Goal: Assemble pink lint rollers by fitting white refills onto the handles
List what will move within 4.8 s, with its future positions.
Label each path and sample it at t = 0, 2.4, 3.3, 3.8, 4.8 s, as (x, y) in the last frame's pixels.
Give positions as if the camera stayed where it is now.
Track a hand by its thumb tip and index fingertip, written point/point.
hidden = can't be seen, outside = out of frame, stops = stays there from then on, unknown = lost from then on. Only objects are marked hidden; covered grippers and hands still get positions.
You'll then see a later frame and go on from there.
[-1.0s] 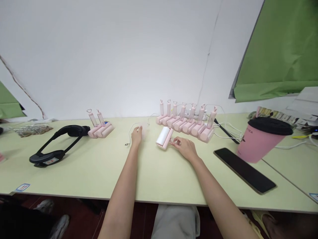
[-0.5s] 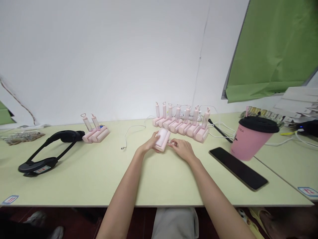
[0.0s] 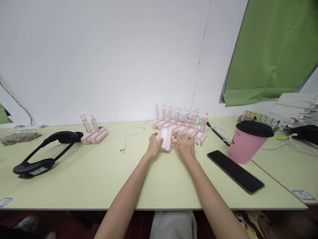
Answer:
pink lint roller: (168, 139) (151, 118) stops
translucent pink roller cover: (101, 137) (101, 137) (101, 136) (101, 141) (156, 139)
pink roller handle: (94, 123) (94, 123) (111, 139) (117, 138) (168, 142)
pink heart-shaped handle tip: (92, 116) (92, 116) (116, 140) (127, 137) (175, 143)
right hand: (174, 141)/(175, 136) (168, 147)/(165, 148) (169, 146)/(166, 148) (168, 145)/(164, 145) (171, 144)/(172, 143)

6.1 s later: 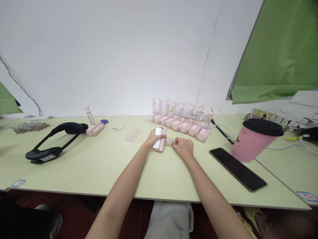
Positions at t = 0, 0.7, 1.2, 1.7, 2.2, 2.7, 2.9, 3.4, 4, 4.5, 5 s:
white refill roll: (158, 138) (136, 116) (146, 134) (147, 134) (147, 134) (147, 134) (147, 134) (146, 134) (166, 137) (164, 139) (165, 140)
pink roller handle: (170, 141) (194, 132) (166, 141) (171, 140) (171, 144) (168, 137) (173, 142) (179, 137) (187, 137) stops
pink roller bracket: (163, 140) (136, 109) (147, 132) (147, 132) (147, 132) (147, 132) (147, 132) (156, 132) (171, 134) (171, 135) (172, 136)
pink heart-shaped handle tip: (177, 141) (176, 140) (176, 140) (176, 142) (176, 144) hidden hidden hidden (199, 144) stops
left hand: (167, 136)/(164, 130) (147, 115)/(137, 108) (156, 131)/(152, 123) (165, 140)/(166, 139) (168, 142)/(166, 143) (168, 143)/(166, 138) (170, 144)/(172, 139) (153, 137)/(153, 131) (171, 140)/(172, 132) (172, 142)/(173, 134) (173, 144)/(175, 137)
right hand: (175, 141)/(177, 143) (187, 133)/(188, 136) (178, 141)/(171, 139) (178, 139)/(175, 140) (174, 142)/(174, 145) (183, 136)/(185, 139) (183, 135)/(183, 135) (181, 137)/(180, 134) (173, 134)/(173, 129) (173, 137)/(171, 131) (174, 140)/(171, 135)

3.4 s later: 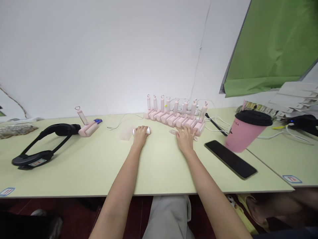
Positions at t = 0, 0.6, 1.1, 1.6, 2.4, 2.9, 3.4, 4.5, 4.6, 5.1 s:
white refill roll: (142, 131) (162, 133) (160, 135) (161, 136) (158, 136) (159, 136) (159, 134) (161, 134) (163, 132) (170, 133)
pink roller handle: (174, 132) (183, 131) (183, 131) (183, 131) (183, 131) (183, 131) (183, 131) hidden hidden hidden
pink roller bracket: (152, 129) (167, 130) (166, 131) (168, 132) (153, 127) (151, 125) stops
round pink end cap: hidden hidden hidden hidden (151, 136) (150, 136) (146, 139) (143, 138) stops
round pink end cap: hidden hidden hidden hidden (167, 137) (169, 136) (173, 137) (174, 136) (175, 135) (174, 124)
left hand: (149, 134)/(149, 128) (167, 135)/(167, 128) (168, 138)/(168, 130) (169, 140)/(170, 133) (160, 142)/(157, 126) (154, 139)/(152, 132) (148, 138)/(144, 132) (163, 137)/(163, 129) (166, 138)/(167, 129) (175, 133)/(166, 118)
right hand: (177, 132)/(176, 129) (168, 130)/(168, 125) (169, 132)/(167, 127) (170, 136)/(167, 131) (165, 139)/(164, 133) (167, 139)/(168, 134) (172, 137)/(173, 131) (173, 137)/(175, 132) (174, 136)/(175, 131) (174, 126)/(179, 118)

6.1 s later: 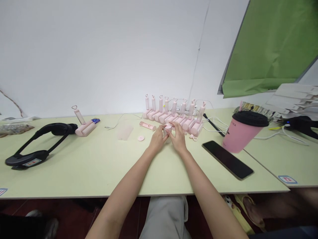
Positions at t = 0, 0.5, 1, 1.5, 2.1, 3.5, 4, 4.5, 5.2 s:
white refill roll: (166, 134) (169, 133) (174, 132) (174, 131) (168, 130) (158, 133) (158, 133) (159, 135) (157, 131)
pink roller handle: (179, 131) (179, 131) (179, 131) (179, 131) (179, 131) (179, 131) (178, 131) (173, 135) (169, 141)
pink heart-shaped handle tip: (193, 137) (193, 137) (193, 137) (193, 137) (193, 137) (193, 137) (193, 137) (193, 137) (179, 136)
round pink end cap: (141, 138) (141, 138) (144, 135) (165, 131) (160, 126) (149, 133) hidden hidden hidden
round pink end cap: (168, 126) (171, 126) (181, 128) (183, 131) (175, 132) (167, 133) (167, 134) (168, 135) (165, 132)
left hand: (169, 133)/(167, 126) (157, 130)/(158, 122) (148, 134)/(147, 132) (168, 134)/(164, 129) (163, 128)/(158, 123) (154, 135)/(151, 129) (159, 139)/(158, 130) (161, 141)/(160, 130) (164, 141)/(165, 139)
right hand: (168, 130)/(168, 123) (170, 131)/(173, 125) (178, 128)/(182, 128) (179, 129)/(181, 130) (173, 129)/(171, 129) (181, 133)/(179, 130) (185, 136)/(185, 131) (177, 136)/(176, 132) (191, 134)/(189, 131)

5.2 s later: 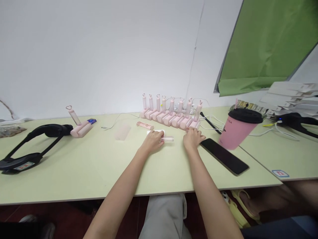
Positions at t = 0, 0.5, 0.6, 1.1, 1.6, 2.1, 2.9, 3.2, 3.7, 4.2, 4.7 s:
white refill roll: (156, 133) (156, 133) (156, 133) (156, 133) (156, 133) (156, 133) (152, 128) (154, 127) (158, 128) (169, 126) (166, 129)
pink roller handle: (167, 139) (155, 136) (155, 136) (160, 136) (163, 139) (166, 142) (163, 135) (178, 130) (185, 132) stops
pink heart-shaped handle tip: (177, 135) (169, 134) (166, 134) (166, 135) (169, 138) (170, 142) (172, 135) (181, 135) (193, 136) stops
round pink end cap: (164, 133) (164, 133) (164, 133) (164, 133) (164, 133) (164, 133) (160, 128) (162, 128) (166, 128) (170, 121) (167, 124)
left hand: (161, 140)/(163, 138) (156, 138)/(153, 137) (156, 138)/(153, 136) (160, 139)/(158, 136) (160, 141)/(159, 140) (162, 144)/(161, 142) (157, 136)/(159, 129) (150, 133)/(148, 126) (152, 133)/(149, 124) (164, 135)/(172, 126) (161, 135)/(169, 127)
right hand: (188, 132)/(186, 129) (175, 138)/(167, 132) (172, 137)/(163, 132) (168, 136)/(162, 132) (170, 138)/(169, 139) (171, 141)/(170, 142) (167, 136)/(169, 134) (182, 132)/(184, 130) (161, 134)/(165, 125) (165, 127)/(171, 120) (163, 130)/(162, 123)

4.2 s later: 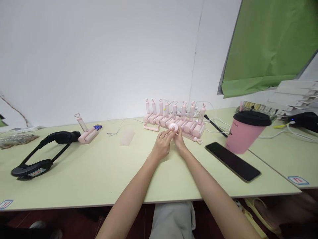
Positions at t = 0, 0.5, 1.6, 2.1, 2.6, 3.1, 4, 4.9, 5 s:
white refill roll: (172, 132) (169, 135) (169, 131) (167, 136) (165, 138) stops
pink roller bracket: (152, 128) (152, 128) (160, 139) (163, 143) (162, 144) (164, 143) (164, 144) (166, 143) (166, 142)
round pink end cap: hidden hidden (163, 133) (162, 138) (159, 141) (158, 139) (158, 140) (156, 140) hidden
round pink end cap: (173, 127) (170, 130) (177, 129) (174, 133) (171, 135) (172, 134) (170, 135) (172, 133) (171, 132)
left hand: (168, 141)/(176, 131) (165, 141)/(172, 132) (155, 141)/(159, 139) (162, 145)/(160, 139) (161, 146)/(159, 134) (161, 146)/(159, 133) (160, 144)/(161, 134) (163, 145)/(159, 135) (165, 147)/(160, 134)
right hand: (169, 132)/(174, 124) (167, 135)/(166, 128) (163, 138)/(170, 127) (163, 141)/(168, 130) (167, 141)/(165, 133) (167, 140)/(165, 131) (165, 140)/(164, 132) (172, 129)/(168, 126) (170, 131)/(167, 127)

